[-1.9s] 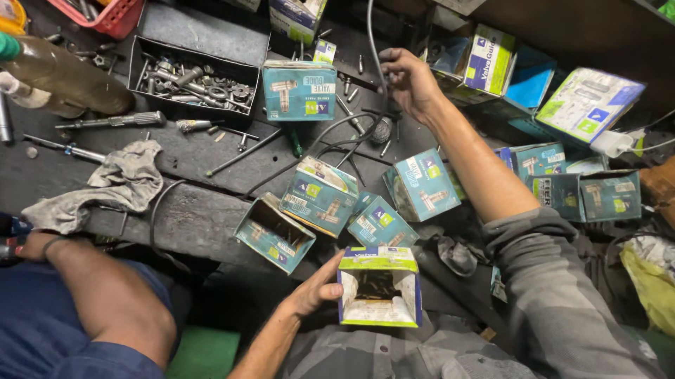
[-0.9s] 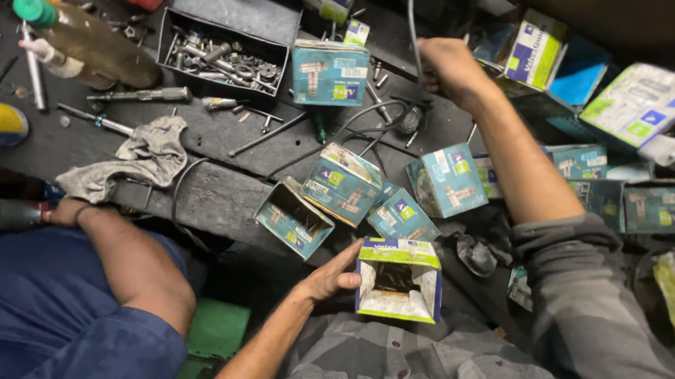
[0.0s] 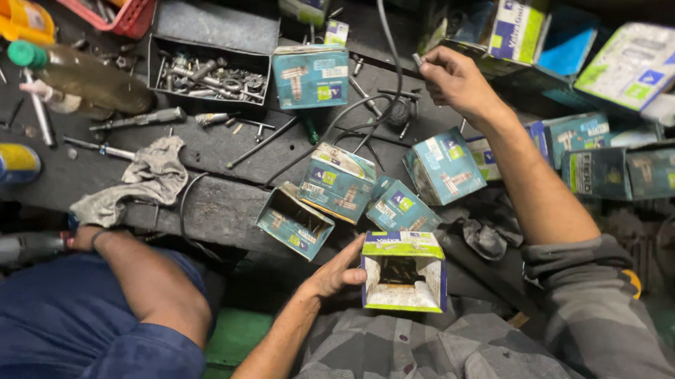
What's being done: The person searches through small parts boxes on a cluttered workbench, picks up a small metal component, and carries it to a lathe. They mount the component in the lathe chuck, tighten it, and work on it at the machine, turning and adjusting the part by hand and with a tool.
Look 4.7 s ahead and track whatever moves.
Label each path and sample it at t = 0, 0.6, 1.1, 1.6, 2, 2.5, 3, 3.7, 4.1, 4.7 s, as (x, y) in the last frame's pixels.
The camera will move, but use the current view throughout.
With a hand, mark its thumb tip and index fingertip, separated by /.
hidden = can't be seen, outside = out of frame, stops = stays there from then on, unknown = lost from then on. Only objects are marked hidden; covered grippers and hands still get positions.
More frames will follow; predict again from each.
open green and purple valve guide box: (403, 273) (393, 273) (398, 274) (396, 270) (421, 258) (472, 268) (461, 286) (460, 42) (404, 45) (422, 17)
small metal valve guide: (419, 61) hidden hidden (423, 63) (561, 170) hidden hidden hidden hidden hidden
left hand: (361, 276)/(370, 234) (353, 279)/(369, 237) (355, 280)/(368, 238) (357, 273)/(372, 230) (387, 254)/(402, 222) (432, 267)/(442, 245) (412, 252)/(414, 233) (331, 227)/(345, 230) (340, 236)/(351, 237) (346, 232)/(356, 234)
right hand: (422, 68)/(421, 71) (366, 43)/(368, 25) (351, 22)/(349, 11) (432, 59)/(424, 71) (597, 151)/(548, 174) (622, 289)/(593, 251) (527, 326)/(480, 239) (499, 46)/(495, 40) (431, 39)/(426, 52) outside/(415, 19)

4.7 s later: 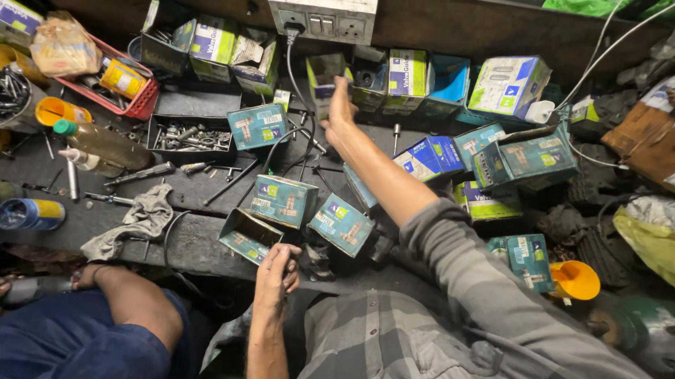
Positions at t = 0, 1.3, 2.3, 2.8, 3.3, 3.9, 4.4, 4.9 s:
small metal valve guide: hidden hidden (383, 245) (369, 270) (336, 315) outside outside outside
left hand: (286, 248)/(297, 251) (294, 256)/(307, 259) (372, 241)/(382, 218) (361, 270)/(360, 258) (329, 322)/(326, 310) outside outside outside
right hand: (335, 67)/(329, 87) (351, 66)/(341, 68) (387, 293)/(386, 276) (414, 309)/(401, 299) (380, 322)/(378, 327) outside outside outside

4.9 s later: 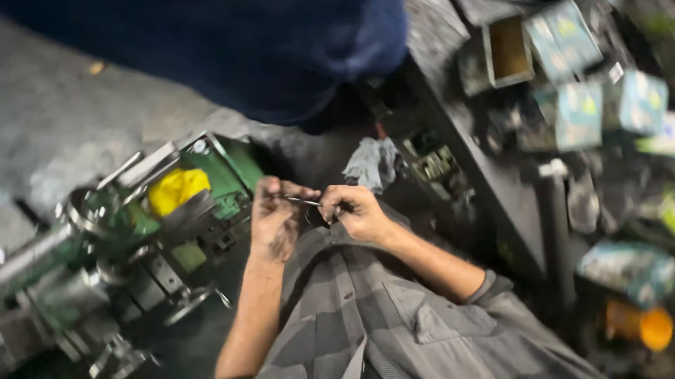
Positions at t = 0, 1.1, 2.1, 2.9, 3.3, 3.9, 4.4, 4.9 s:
small metal valve guide: (290, 198) (278, 218) (265, 268) (282, 249) (276, 242) (271, 251) (241, 314) outside
left hand: (291, 202)/(278, 189) (281, 225)/(266, 203) (262, 276)/(263, 257) (274, 248)/(283, 244) (270, 244)/(278, 237) (267, 254)/(273, 248) (230, 323)/(233, 309) outside
right hand: (335, 208)/(329, 212) (323, 215)/(309, 222) (315, 267)/(295, 275) outside outside outside (299, 183)/(298, 179) outside

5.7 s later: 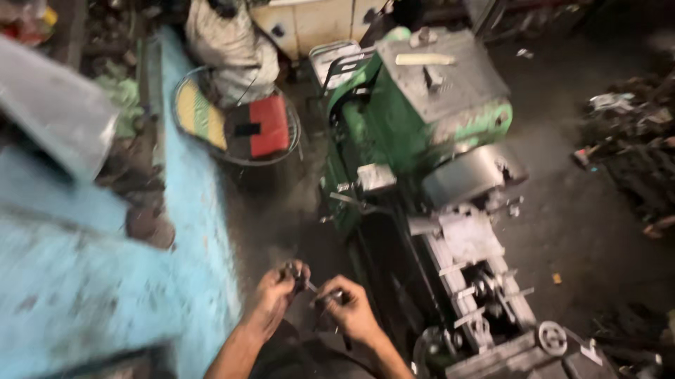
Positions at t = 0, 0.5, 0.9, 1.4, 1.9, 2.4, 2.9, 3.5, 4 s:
small metal valve guide: (292, 273) (243, 128) (204, 64) (206, 15) outside (252, 36) (261, 21) (372, 6) outside
steel driver punch: (335, 305) (293, 150) (235, 62) (241, 22) (326, 2) (368, 70) (355, 60) outside outside
metal folding chair: (340, 65) (340, 65) (340, 65) (340, 65) (340, 65) (349, 79) (341, 69) (341, 61) (341, 61)
left hand: (289, 270)/(296, 265) (242, 130)/(248, 127) (202, 66)/(202, 61) (209, 17)/(208, 15) outside (247, 36)/(253, 35) (257, 18)/(262, 19) (369, 1)/(373, 7) outside
right hand: (322, 300)/(324, 299) (274, 150)/(273, 149) (225, 57)/(226, 57) (236, 17)/(235, 16) outside (360, 63)/(365, 70) (349, 47)/(355, 56) outside outside

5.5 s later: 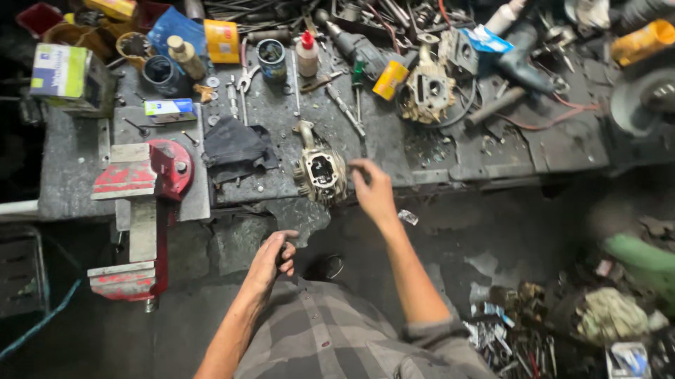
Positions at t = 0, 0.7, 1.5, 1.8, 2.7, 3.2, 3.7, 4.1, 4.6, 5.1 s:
small metal valve guide: hidden (288, 156) hidden hidden (300, 158) (289, 159) (303, 158) (315, 152) (331, 148) (322, 154)
dark cloth rag: (238, 147) (238, 147) (238, 147) (238, 147) (238, 147) (238, 147) (238, 147) (238, 147) (241, 153) (194, 129)
left hand: (281, 233)/(297, 235) (280, 155)/(298, 154) (283, 111)/(292, 110) (294, 142)/(284, 146) (297, 166)/(299, 150) (302, 164)/(298, 149) (306, 159)/(302, 150) (277, 152)/(272, 144) (251, 157)/(241, 156) (214, 125)/(210, 121)
right hand: (355, 172)/(352, 163) (317, 184)/(315, 185) (296, 144)/(302, 124) (322, 116)/(321, 101) (337, 129)/(336, 122) (335, 110)/(334, 97) (311, 167)/(308, 156) (321, 159)/(322, 153) (338, 155)/(340, 151) (329, 159)/(331, 155)

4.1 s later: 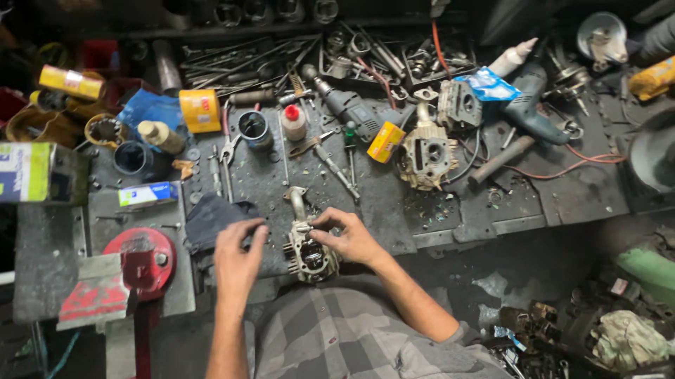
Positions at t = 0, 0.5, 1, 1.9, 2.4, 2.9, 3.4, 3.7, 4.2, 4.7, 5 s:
small metal valve guide: (306, 226) (323, 217) (313, 226) (321, 228) (318, 234) (319, 253) (317, 260) (276, 289) (238, 342) outside (262, 355)
dark cloth rag: (216, 221) (228, 221) (170, 219) (192, 216) stops
worn grey metal block: hidden hidden hidden hidden hidden hidden hidden hidden (220, 310) (263, 291) (267, 322)
left hand: (264, 232)/(258, 223) (238, 227)/(228, 227) (189, 224)/(184, 222) (322, 239)/(318, 225) (318, 245)/(312, 230) (325, 263)/(314, 252) (321, 270)/(311, 261) (270, 290)/(266, 290) (226, 341)/(232, 339) outside (252, 355)/(262, 342)
right hand: (313, 235)/(313, 226) (332, 226)/(334, 220) (322, 232)/(324, 225) (327, 234)/(328, 229) (327, 233)/(325, 231) (326, 245)/(329, 252) (324, 249)/(324, 254) (324, 250)/(317, 248) (269, 335)/(267, 306) (284, 246)/(298, 229) (316, 293)/(308, 291)

